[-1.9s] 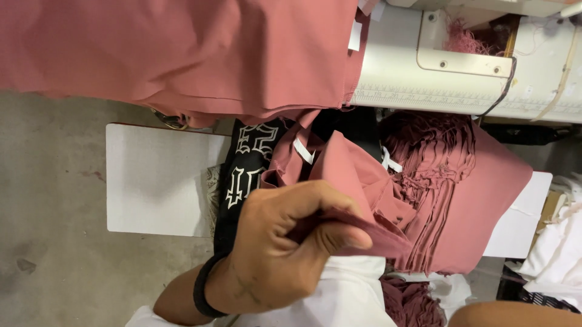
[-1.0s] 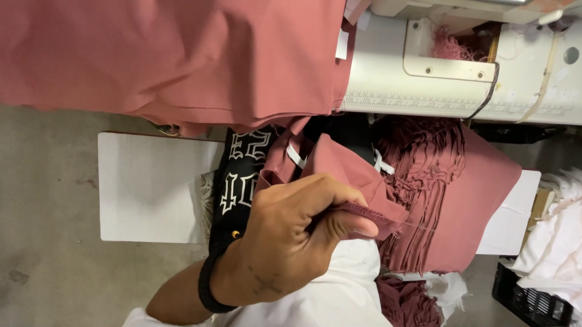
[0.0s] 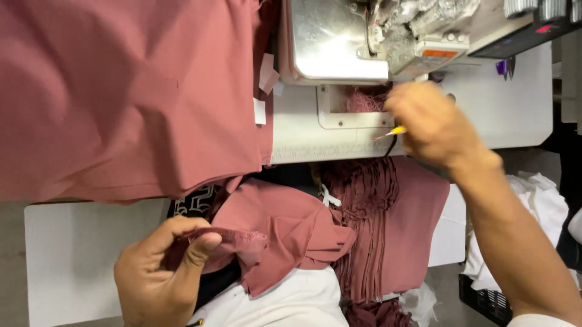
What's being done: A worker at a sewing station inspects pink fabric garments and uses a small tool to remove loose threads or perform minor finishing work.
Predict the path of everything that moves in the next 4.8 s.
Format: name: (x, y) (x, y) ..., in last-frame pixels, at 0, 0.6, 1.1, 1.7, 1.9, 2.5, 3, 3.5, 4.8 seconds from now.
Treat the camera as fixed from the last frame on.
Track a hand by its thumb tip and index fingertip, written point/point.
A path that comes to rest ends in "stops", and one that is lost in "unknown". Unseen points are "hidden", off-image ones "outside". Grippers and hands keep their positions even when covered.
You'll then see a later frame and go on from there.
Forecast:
pink fabric garment: (273, 232) (283, 210) (280, 208) (301, 212) (293, 203) (321, 199) (368, 182) (378, 189) (286, 225)
yellow seam ripper: (397, 131) (409, 120) (380, 175) (484, 84) (484, 83) stops
left hand: (214, 233)/(212, 233) (232, 215)/(226, 221) (261, 211)/(256, 216) (276, 223)/(268, 226) (288, 224)/(287, 227) (313, 133)/(315, 140) (347, 134)/(358, 134) (350, 134)/(356, 120) (313, 243)/(299, 251)
right hand: (414, 124)/(399, 110) (400, 114)/(392, 100) (389, 179)/(374, 143) (482, 89)/(487, 87) (473, 110)/(471, 139) (329, 161)/(329, 152) (370, 162)/(356, 140) (373, 161)/(343, 140) (371, 224)/(361, 221)

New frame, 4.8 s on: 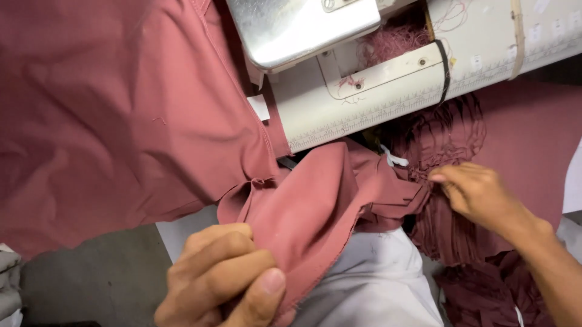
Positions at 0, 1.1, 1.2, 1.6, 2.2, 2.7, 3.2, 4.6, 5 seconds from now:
pink fabric garment: (314, 213) (386, 184) (384, 201) (369, 202) (348, 230) (359, 224) (337, 243) (316, 247) (300, 256)
left hand: (278, 269)/(270, 275) (308, 123)/(309, 120) (395, 166)/(409, 145) (315, 209)/(320, 188) (282, 294)/(295, 239) (248, 241)/(251, 248) (380, 324)/(381, 301) (338, 324)/(335, 293) (284, 282)/(303, 281)
right hand: (443, 181)/(428, 180) (461, 177)/(486, 205) (434, 189)/(445, 204) (471, 218)/(440, 206) (441, 250)/(424, 237) (489, 284)/(467, 258) (429, 306)/(409, 285) (391, 281)/(376, 276) (414, 247)/(406, 247)

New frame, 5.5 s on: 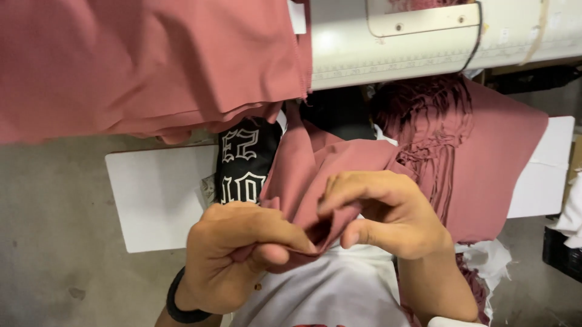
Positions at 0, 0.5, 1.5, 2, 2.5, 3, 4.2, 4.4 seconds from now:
pink fabric garment: (318, 177) (318, 180) (292, 218) (300, 181) (287, 185) (288, 185) (316, 180) (301, 162)
left hand: (279, 252)/(308, 247) (317, 221)/(323, 216) unknown
right hand: (344, 242)/(324, 206) (338, 242)/(377, 195) (505, 308)/(473, 294) (407, 242)/(390, 243) (445, 245)/(437, 238) (477, 248)/(464, 248) (363, 246)/(409, 184) (357, 256)/(389, 195)

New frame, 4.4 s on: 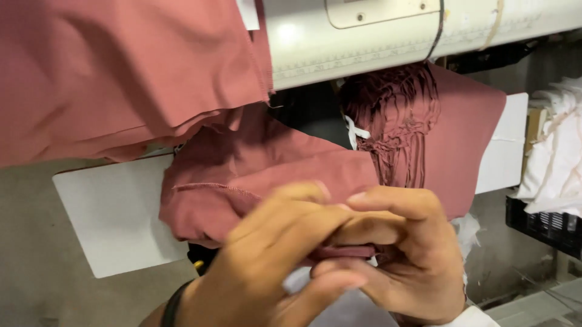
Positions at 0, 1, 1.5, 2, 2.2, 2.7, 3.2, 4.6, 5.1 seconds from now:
pink fabric garment: (264, 177) (276, 178) (288, 172) (244, 174) (250, 172) (227, 179) (222, 178) (229, 177) (229, 179)
yellow seam ripper: hidden hidden hidden hidden (452, 240) (413, 258) (400, 257) (398, 272) hidden
left hand: (360, 275)/(347, 213) (342, 240)/(345, 237) (330, 232)/(334, 228) (350, 238)/(361, 223) (360, 240)/(368, 222) (343, 237)/(356, 219) (335, 235)/(348, 221) (341, 250)/(350, 237) (344, 270)/(356, 251)
right hand: (333, 273)/(361, 204) (412, 149)/(434, 154) unknown

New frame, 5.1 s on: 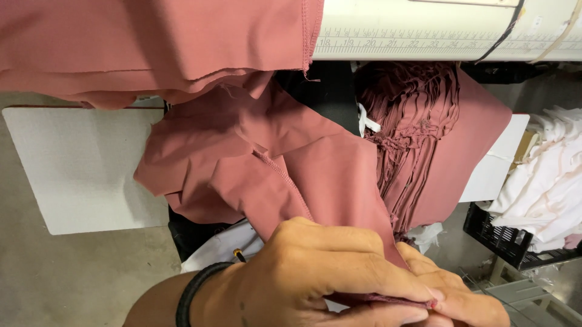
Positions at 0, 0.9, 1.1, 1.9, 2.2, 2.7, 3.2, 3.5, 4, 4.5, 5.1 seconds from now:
pink fabric garment: (268, 163) (263, 162) (265, 160) (281, 164) (280, 162) (241, 169) (242, 171) (242, 169) (240, 170) (245, 167) (248, 165)
yellow seam ripper: hidden hidden (420, 268) (497, 303) (487, 301) (428, 313) (438, 320) (428, 318) (428, 314) (423, 303) (417, 295)
left hand: (413, 306)/(434, 287) (409, 273)/(423, 264) (410, 267)/(426, 251) (420, 297)/(428, 284) (396, 297)/(413, 291) (367, 308)/(360, 303) (374, 297)/(352, 311) (370, 292)/(347, 305) (370, 293)/(342, 305) (382, 308)/(369, 301) (386, 294)/(355, 296)
right hand: (438, 317)/(424, 297) (434, 293)/(431, 269) (437, 280)/(427, 260) (461, 306)/(437, 299) (448, 305)/(427, 294) (424, 320)/(416, 295) (432, 324)/(432, 297) (423, 319)/(424, 296) (424, 313)/(426, 290) (425, 305)/(422, 281) (412, 297)/(423, 292)

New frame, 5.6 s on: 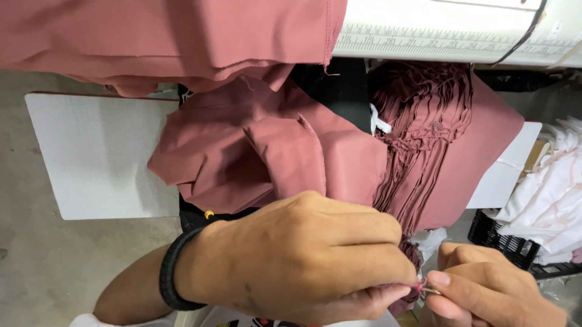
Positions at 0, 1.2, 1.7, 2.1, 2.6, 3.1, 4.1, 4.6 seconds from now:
yellow seam ripper: (431, 292) hidden (421, 288) (413, 289) (419, 302) (417, 285) (430, 289) (414, 284)
left hand: (406, 276)/(392, 279) (405, 283)/(406, 271) (388, 277)/(402, 267) (393, 278)/(392, 276) (393, 292)/(392, 291) (389, 277)/(389, 278) (381, 289)/(396, 275) (382, 270)/(375, 274)
right hand: (431, 295)/(432, 272) (427, 291)/(418, 268) (422, 291)/(423, 272) (414, 299)/(414, 269) (411, 305)/(404, 274) (426, 293)/(422, 266) (440, 296)/(429, 280) (418, 291)/(412, 263)

